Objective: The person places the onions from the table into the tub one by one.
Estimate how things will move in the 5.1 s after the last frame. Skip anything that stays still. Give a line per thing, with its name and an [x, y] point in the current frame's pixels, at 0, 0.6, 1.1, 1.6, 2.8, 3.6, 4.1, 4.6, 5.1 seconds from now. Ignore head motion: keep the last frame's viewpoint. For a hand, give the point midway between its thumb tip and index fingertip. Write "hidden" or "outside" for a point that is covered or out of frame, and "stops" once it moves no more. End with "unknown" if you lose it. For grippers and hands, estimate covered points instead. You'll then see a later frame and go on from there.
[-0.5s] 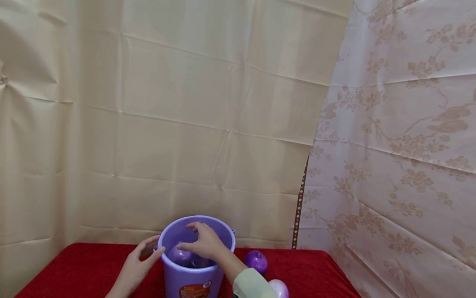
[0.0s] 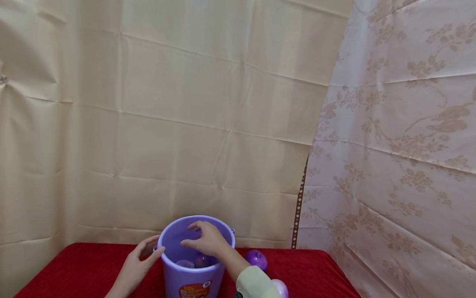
right hand: [186, 236] [198, 229] [209, 225] [222, 221] [258, 245] [278, 273] [280, 283] [281, 289] [282, 292]

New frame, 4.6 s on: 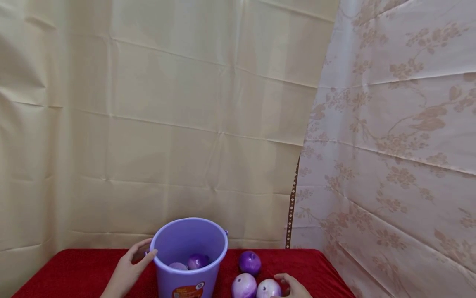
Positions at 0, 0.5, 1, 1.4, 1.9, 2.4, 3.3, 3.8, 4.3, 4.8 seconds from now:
white and purple onion: [269, 291] [269, 291] [270, 291] [273, 286] [275, 280] [273, 269] [264, 247] [255, 239] [242, 232] [233, 228]
right hand: [275, 288] [276, 292] [276, 291] [280, 285] [280, 277] [278, 267] [268, 245] [258, 236] [247, 229] [237, 226]

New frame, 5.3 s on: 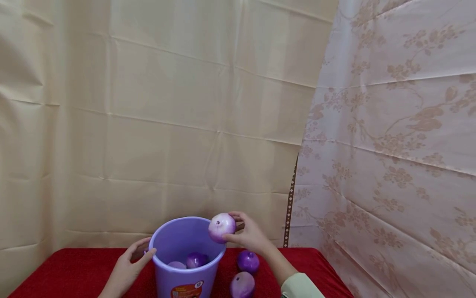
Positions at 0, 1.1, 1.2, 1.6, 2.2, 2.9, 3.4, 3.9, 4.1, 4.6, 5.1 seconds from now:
white and purple onion: [222, 228] [205, 230] [204, 229] [200, 231] [192, 233] [184, 235] [182, 236] [180, 247] stops
right hand: [227, 224] [208, 226] [207, 226] [204, 228] [196, 230] [188, 233] [185, 234] [184, 235] [185, 234] [193, 230] [205, 225]

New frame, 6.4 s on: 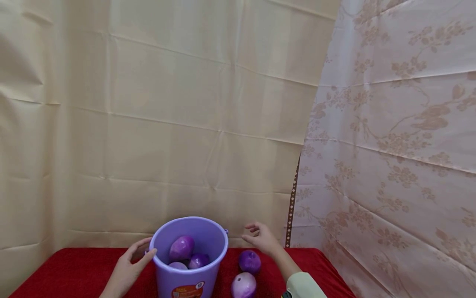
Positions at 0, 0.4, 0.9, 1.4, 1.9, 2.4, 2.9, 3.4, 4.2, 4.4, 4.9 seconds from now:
dark purple onion: [250, 262] [250, 262] [250, 262] [250, 262] [249, 260] [249, 260] [250, 260] [251, 260] [260, 250] [261, 247] [262, 243]
right hand: [244, 233] [250, 243] [255, 253] [253, 259] [252, 259] [250, 258] [252, 261] [253, 261] [261, 252] [263, 249] [263, 245]

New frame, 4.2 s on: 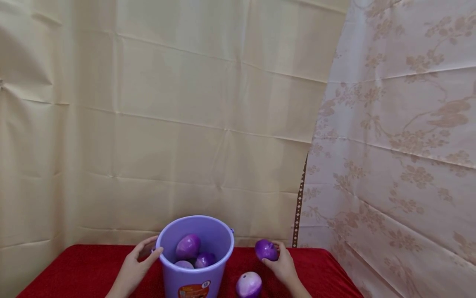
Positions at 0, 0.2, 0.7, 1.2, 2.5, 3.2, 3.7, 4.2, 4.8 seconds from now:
dark purple onion: [266, 252] [267, 249] [268, 244] [265, 240] [256, 226] [245, 224] [238, 223] [229, 223] [222, 227]
right hand: [268, 252] [269, 249] [270, 245] [268, 241] [259, 227] [248, 225] [241, 224] [233, 224] [226, 227]

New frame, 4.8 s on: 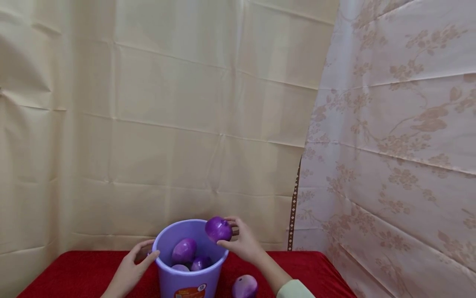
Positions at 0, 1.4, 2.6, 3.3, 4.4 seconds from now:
dark purple onion: [218, 230] [207, 229] [202, 264] stops
right hand: [221, 230] [210, 229] [241, 257] [246, 280] [250, 277]

